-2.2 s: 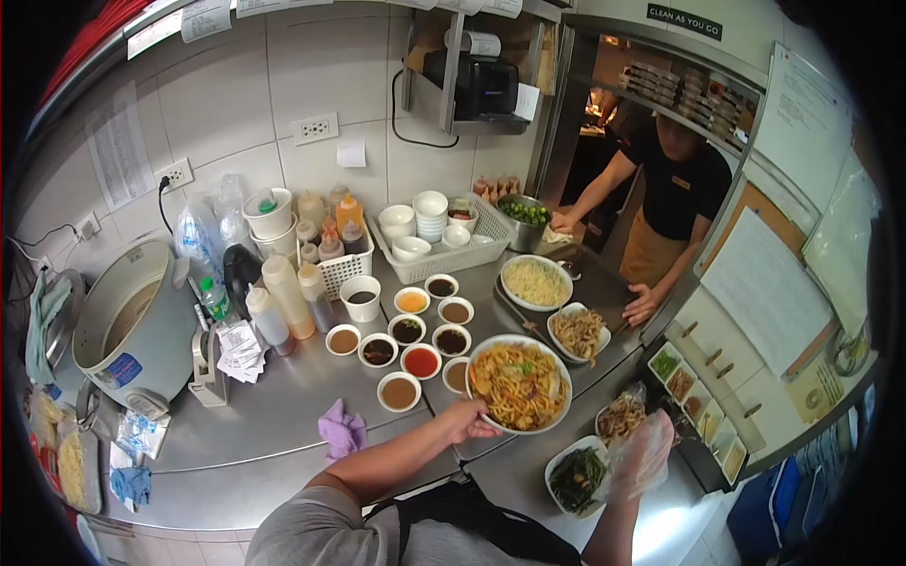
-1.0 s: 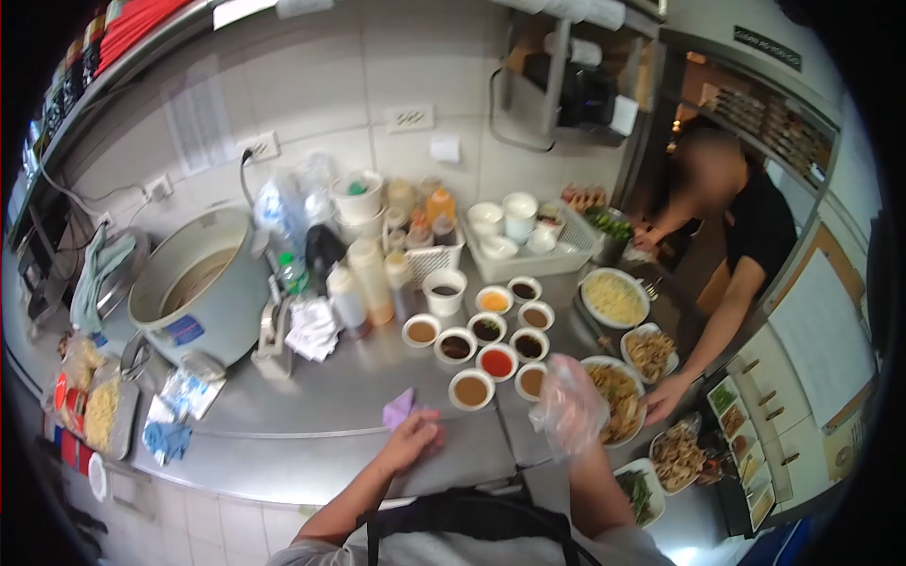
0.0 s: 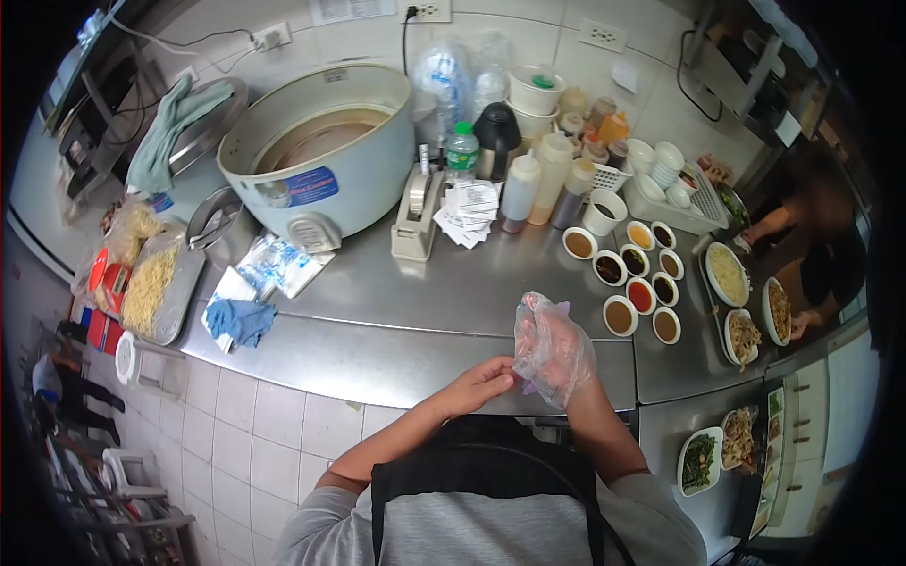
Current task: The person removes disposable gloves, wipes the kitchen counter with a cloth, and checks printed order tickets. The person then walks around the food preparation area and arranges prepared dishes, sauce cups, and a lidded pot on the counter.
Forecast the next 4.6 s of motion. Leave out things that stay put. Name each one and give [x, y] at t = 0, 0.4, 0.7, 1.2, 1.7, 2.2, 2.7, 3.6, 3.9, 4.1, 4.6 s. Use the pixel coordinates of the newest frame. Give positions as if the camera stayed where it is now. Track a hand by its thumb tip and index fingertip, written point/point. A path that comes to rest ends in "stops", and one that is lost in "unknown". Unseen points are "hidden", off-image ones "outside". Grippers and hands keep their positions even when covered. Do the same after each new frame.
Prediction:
clear plastic glove: [552, 351] [494, 353] [473, 353] [383, 268] [342, 244] [351, 248] stops
purple cloth: [561, 311] [561, 311] [561, 311] [561, 311] [552, 336] [540, 317] stops
white order ticket: hidden hidden hidden hidden hidden hidden hidden [811, 78] [605, 95] [495, 141] [460, 209]
left hand: [512, 378]/[525, 367] [473, 382]/[483, 379] [460, 388]/[471, 387] [385, 286]/[385, 284] [362, 251]/[349, 250] [361, 281]/[346, 267] [383, 300]/[360, 288] [434, 317]/[408, 303] stops
right hand: [543, 311]/[534, 305] [482, 319]/[475, 309] [438, 347]/[424, 353] [475, 353]/[473, 324] [528, 375]/[546, 343] [551, 340]/[563, 308] [739, 207]/[739, 200] [813, 89]/[809, 87] [620, 104]/[614, 91] [501, 132]/[491, 131] [467, 200]/[469, 201]

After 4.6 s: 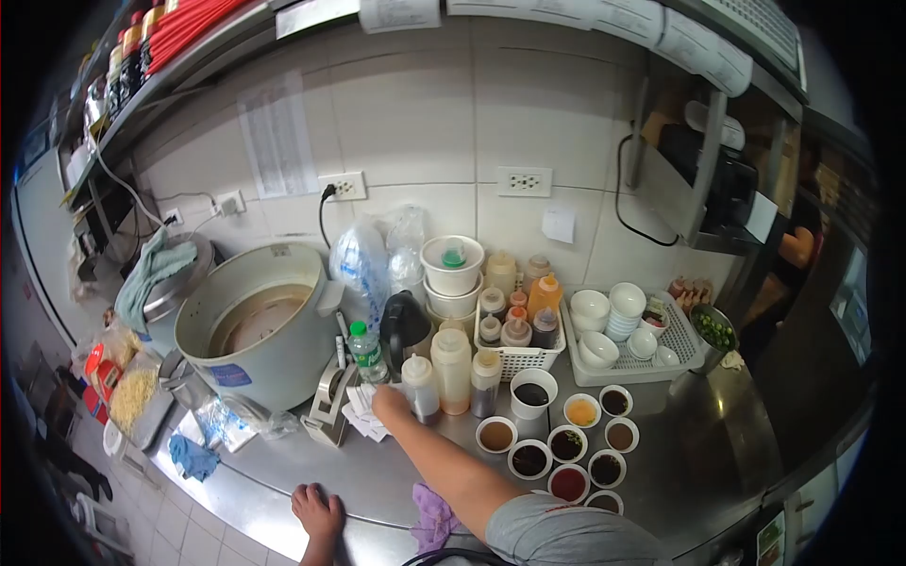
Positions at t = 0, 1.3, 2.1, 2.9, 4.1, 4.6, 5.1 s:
printed order ticket: [725, 67] [779, 102] stops
printed order ticket: [685, 42] [685, 42] [747, 77] stops
printed order ticket: [624, 18] [624, 18] [624, 18] [702, 50] [722, 58] stops
printed order ticket: [558, 8] [558, 8] [558, 8] [558, 8] [665, 28] stops
printed order ticket: [488, 6] [488, 6] [488, 6] [488, 6] [488, 6] outside [604, 14]
right hand: [371, 395]/[377, 395] [744, 91]/[757, 51] [742, 100]/[747, 60] [713, 90]/[714, 41] [670, 61]/[664, 14] [537, 32]/outside unknown

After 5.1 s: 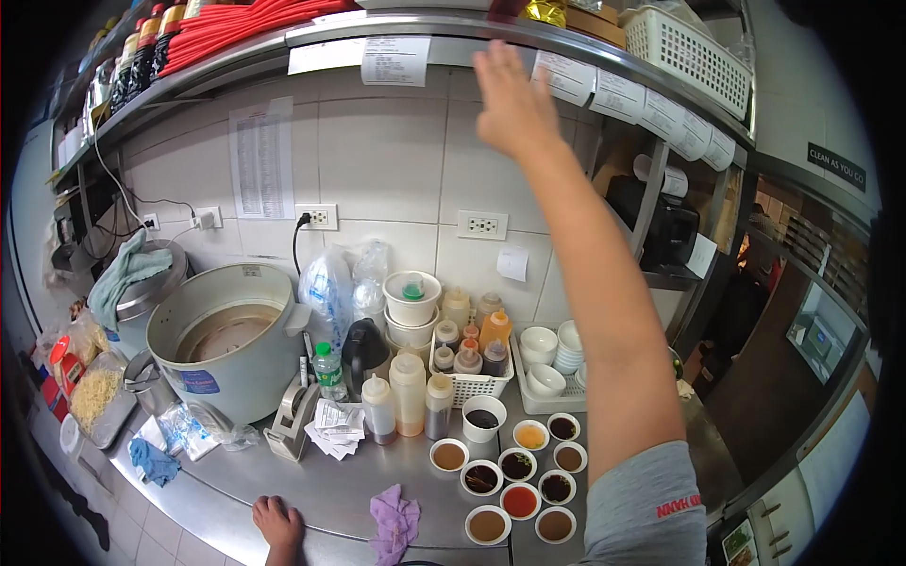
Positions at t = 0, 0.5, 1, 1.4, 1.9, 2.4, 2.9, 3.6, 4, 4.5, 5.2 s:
printed order ticket: [395, 61] [441, 65] [502, 70] stops
curled printed order ticket: [670, 180] [670, 180] [670, 180] [672, 176] [712, 206] [553, 322] [306, 502] [269, 493] [319, 491] [420, 77] [445, 64]
curled white order slip: hidden hidden hidden hidden hidden hidden hidden [228, 458] [256, 466] [252, 486] [235, 518]
small white order slip: hidden hidden hidden hidden hidden hidden hidden hidden hidden [217, 482] [249, 496]
left hand: [292, 513]/[278, 502] [291, 513]/[277, 502] [292, 513]/[279, 503] [292, 512]/[280, 502] [291, 511]/[278, 501] [331, 523]/[346, 507] [277, 491]/[316, 492] [237, 475]/[258, 475] [265, 476]/[284, 472] [258, 495]/[274, 491] [250, 501]/[267, 499]

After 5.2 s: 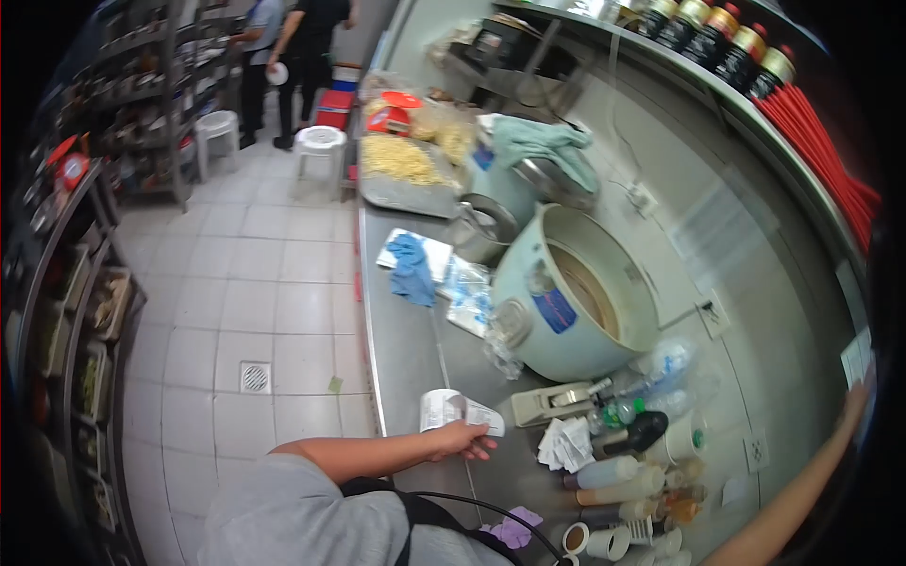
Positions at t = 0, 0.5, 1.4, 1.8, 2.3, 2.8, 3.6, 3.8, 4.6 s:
curled white order slip: [444, 410] [473, 420] [447, 432] [317, 433] [94, 322] [78, 245] hidden hidden hidden
small white order slip: [484, 419] [454, 404] [429, 430] [292, 414] [82, 287] [83, 206] [87, 202] [82, 208] [134, 156]
left hand: [484, 425]/[490, 435] [480, 428]/[487, 437] [446, 466]/[451, 454] [295, 466]/[298, 460] [95, 331]/[108, 327] [72, 251]/[76, 252] unknown

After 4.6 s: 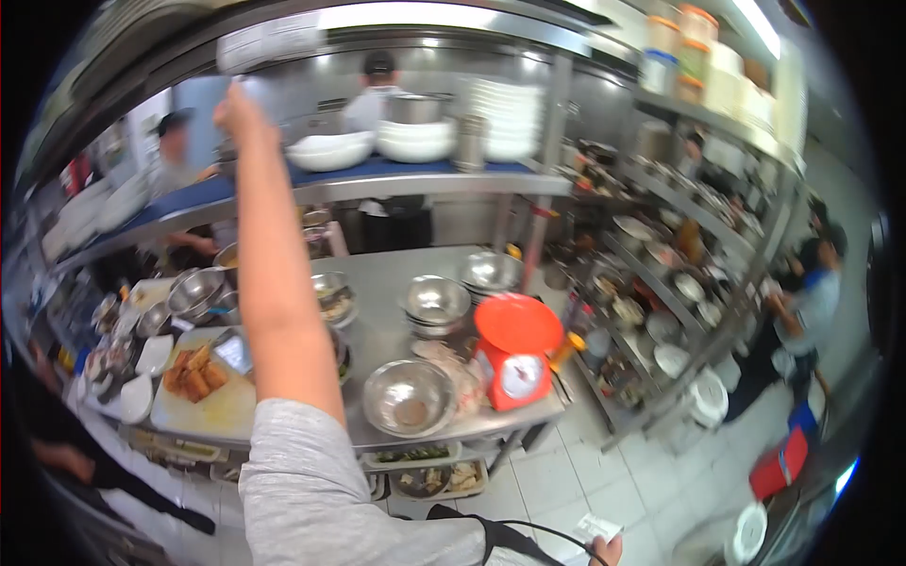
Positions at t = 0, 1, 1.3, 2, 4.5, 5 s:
small white order slip: [597, 531] [731, 445] [746, 427] [755, 342] hidden hidden
left hand: [237, 82]/[228, 97] [734, 439]/[731, 446] [749, 419]/[747, 424] [743, 290]/[731, 281] unknown
right hand: [602, 535]/[603, 529] [735, 455]/[732, 452] [748, 437]/[747, 431] [761, 350]/[758, 342] unknown

